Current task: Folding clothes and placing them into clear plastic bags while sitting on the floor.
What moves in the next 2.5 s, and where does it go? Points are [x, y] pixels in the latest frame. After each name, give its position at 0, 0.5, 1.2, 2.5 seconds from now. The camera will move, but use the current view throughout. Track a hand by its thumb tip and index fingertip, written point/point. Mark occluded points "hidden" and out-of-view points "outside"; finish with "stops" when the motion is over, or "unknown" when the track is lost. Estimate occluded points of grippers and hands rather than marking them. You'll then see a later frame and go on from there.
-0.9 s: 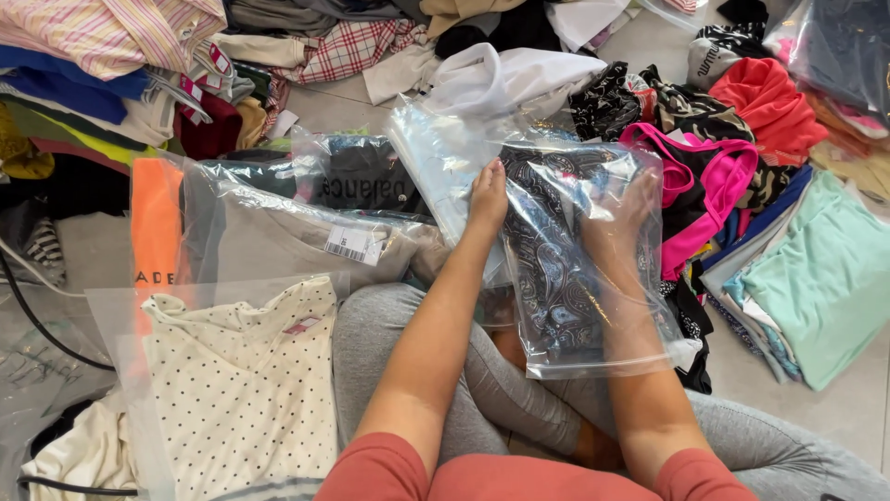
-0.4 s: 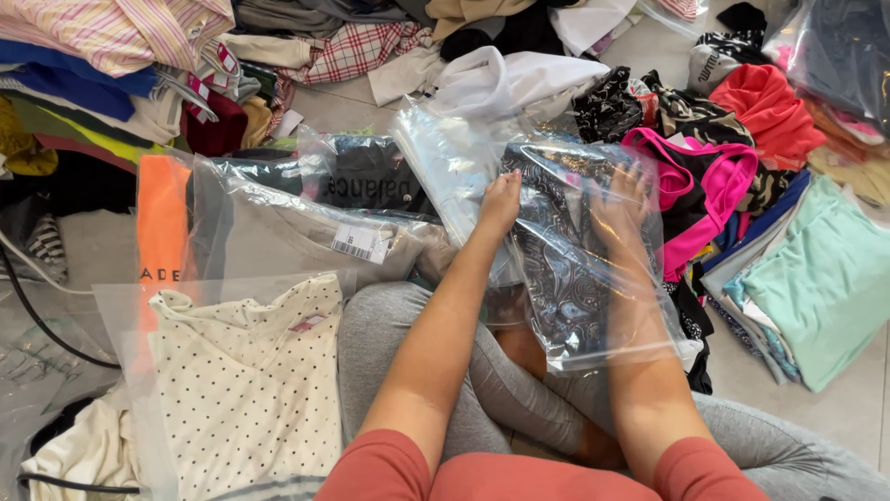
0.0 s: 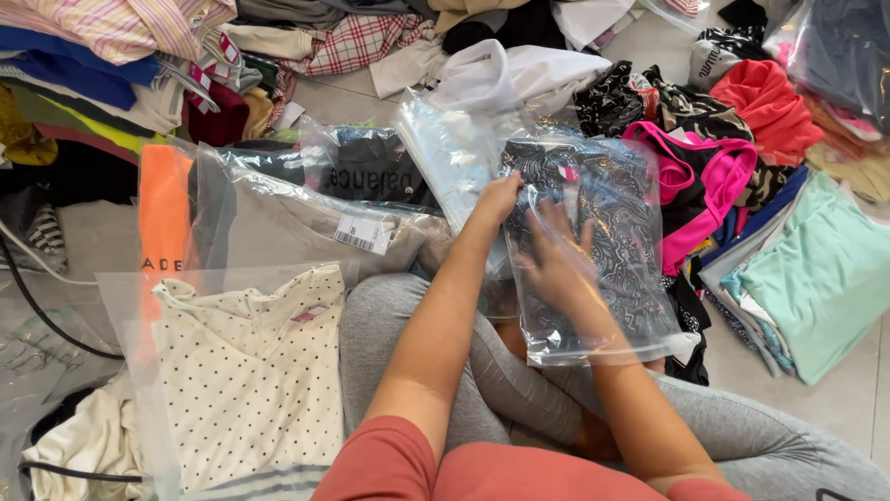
clear plastic zip bag: [587, 253] [585, 256] [581, 254] [568, 243]
left hand: [520, 173]/[525, 184] [533, 190]/[532, 199] [523, 193]/[522, 202] [510, 340]/[504, 322]
right hand: [520, 251]/[534, 210] [528, 347]/[516, 279] [509, 332]/[505, 283] [637, 325]/[646, 299]

